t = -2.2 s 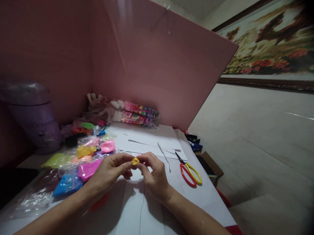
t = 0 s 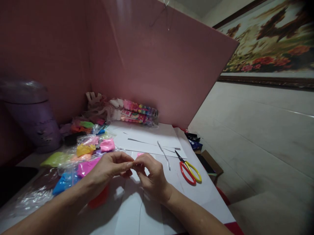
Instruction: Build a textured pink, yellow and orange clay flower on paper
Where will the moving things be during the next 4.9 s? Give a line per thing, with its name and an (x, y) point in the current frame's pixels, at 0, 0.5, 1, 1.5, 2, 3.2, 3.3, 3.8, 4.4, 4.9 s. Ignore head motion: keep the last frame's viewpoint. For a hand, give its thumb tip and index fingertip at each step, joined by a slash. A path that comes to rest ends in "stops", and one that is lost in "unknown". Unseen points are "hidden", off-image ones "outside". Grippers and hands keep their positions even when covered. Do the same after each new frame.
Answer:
left hand: (135, 163)/(134, 164) (136, 164)/(132, 165) (134, 159)/(131, 159) (136, 161)/(131, 160) (134, 165)/(132, 162) (135, 161)/(134, 157) (136, 160)/(134, 157) (134, 155)/(134, 160) (138, 163)/(134, 168) (133, 154)/(132, 164)
right hand: (137, 166)/(132, 167) (134, 167)/(133, 168) (137, 162)/(136, 161) (135, 165)/(133, 166) (133, 164)/(134, 168) (139, 156)/(140, 160) (136, 160)/(137, 160) (139, 158)/(140, 159) (135, 164)/(133, 164) (134, 164)/(137, 161)

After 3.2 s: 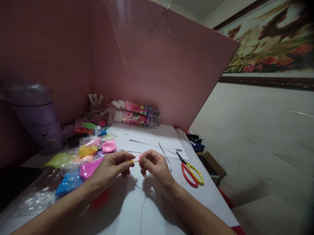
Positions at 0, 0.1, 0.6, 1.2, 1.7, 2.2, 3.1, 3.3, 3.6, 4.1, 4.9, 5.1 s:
left hand: (137, 162)/(136, 158) (137, 161)/(136, 158) (136, 156)/(136, 161) (140, 164)/(136, 169) (135, 155)/(134, 165) (140, 162)/(135, 169) (137, 163)/(133, 169) (134, 157)/(132, 165) (134, 155)/(136, 158) (134, 156)/(133, 161) (136, 161)/(135, 161) (137, 161)/(138, 158)
right hand: (141, 157)/(141, 161) (138, 161)/(139, 161) (141, 159)/(142, 160) (137, 165)/(134, 165) (136, 165)/(138, 162) (137, 165)/(136, 168) (139, 165)/(137, 168) (143, 158)/(143, 159) (144, 154)/(140, 155) (143, 163)/(138, 159) (143, 154)/(142, 158) (147, 151)/(141, 158)

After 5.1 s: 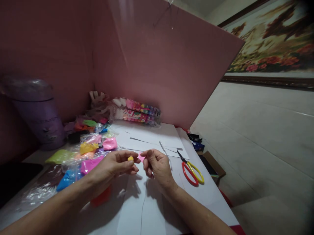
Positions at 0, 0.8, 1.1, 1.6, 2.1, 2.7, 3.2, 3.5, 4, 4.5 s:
small lump of yellow clay: (130, 159) (129, 158) (128, 155) (129, 155) (132, 156) (141, 152) (148, 149) (146, 152) (148, 169) (149, 167)
clear bag of yellow clay: (89, 148) (89, 148) (89, 148) (89, 148) (89, 148) (89, 148) (89, 148) (89, 148) (92, 151) (121, 163)
left hand: (138, 159)/(139, 156) (134, 150)/(137, 153) (131, 147)/(134, 157) (132, 148)/(137, 157) (134, 151)/(136, 156) (139, 159)/(129, 170) (89, 127)/(90, 128) (86, 135)/(90, 134) (86, 136)/(89, 137) (118, 144)/(120, 145)
right hand: (148, 149)/(142, 156) (144, 152)/(144, 150) (156, 143)/(148, 153) (151, 148)/(149, 151) (149, 150)/(149, 148) (133, 169)/(133, 164) (149, 148)/(148, 152) (149, 153)/(146, 153) (141, 156)/(139, 158) (146, 150)/(141, 154)

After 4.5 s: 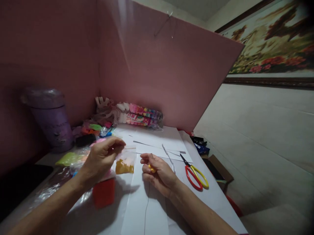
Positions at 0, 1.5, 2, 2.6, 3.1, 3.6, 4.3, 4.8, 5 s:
clear bag of yellow clay: (125, 164) (123, 175) (123, 175) (139, 158) hidden hidden hidden hidden hidden
left hand: (122, 147)/(124, 148) (121, 147)/(122, 145) (119, 159)/(120, 161) (141, 166)/(136, 174) (140, 167)/(135, 169) (137, 166)/(135, 168) (135, 170)/(135, 171) (135, 168)/(137, 176) (129, 166)/(130, 170)
right hand: (148, 153)/(144, 156) (145, 156)/(142, 160) (143, 157)/(140, 165) (141, 160)/(140, 167) (139, 164)/(140, 170) (141, 169)/(143, 174) (139, 165)/(141, 177) (142, 167)/(146, 180) (142, 169)/(143, 181)

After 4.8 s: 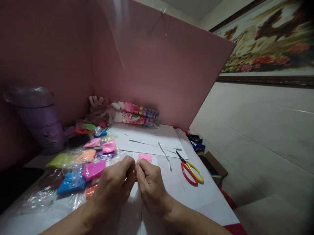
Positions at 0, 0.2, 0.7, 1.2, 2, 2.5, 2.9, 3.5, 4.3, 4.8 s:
small lump of yellow clay: hidden hidden hidden hidden hidden (151, 177) (145, 171) (137, 163) (135, 163) (134, 163)
clear bag of yellow clay: hidden hidden (132, 165) (131, 180) (128, 185) (134, 185) (134, 176) (132, 169) (128, 171) (127, 172)
left hand: (130, 166)/(131, 175) (124, 165)/(125, 169) (123, 161)/(126, 160) (129, 168)/(131, 173) (132, 168)/(131, 177) (131, 177)/(135, 182) (128, 164)/(130, 170) (129, 161)/(129, 164) (129, 159)/(121, 163) (128, 156)/(125, 160)
right hand: (137, 165)/(141, 178) (137, 168)/(138, 179) (137, 160)/(140, 175) (134, 167)/(135, 180) (133, 173)/(137, 182) (141, 169)/(147, 176) (141, 155)/(141, 167) (133, 163)/(134, 165) (131, 164)/(134, 166) (132, 166)/(135, 169)

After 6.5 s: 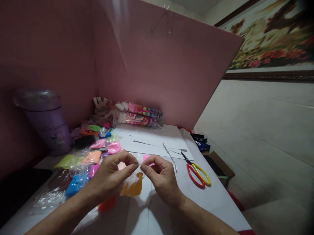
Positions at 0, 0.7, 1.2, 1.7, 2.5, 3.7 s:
small lump of yellow clay: (140, 175) (141, 171) (142, 168) (140, 172) (124, 152) hidden
clear bag of yellow clay: (132, 185) (134, 183) (135, 177) (134, 181) (121, 161) (92, 157)
left hand: (138, 163)/(136, 169) (139, 160)/(137, 164) (139, 158)/(137, 159) (137, 159)/(134, 164) (121, 143)/(119, 145) unknown
right hand: (142, 166)/(143, 169) (144, 159)/(145, 164) (146, 159)/(147, 163) (143, 162)/(143, 166) (152, 152)/(147, 163) (157, 147)/(151, 158)

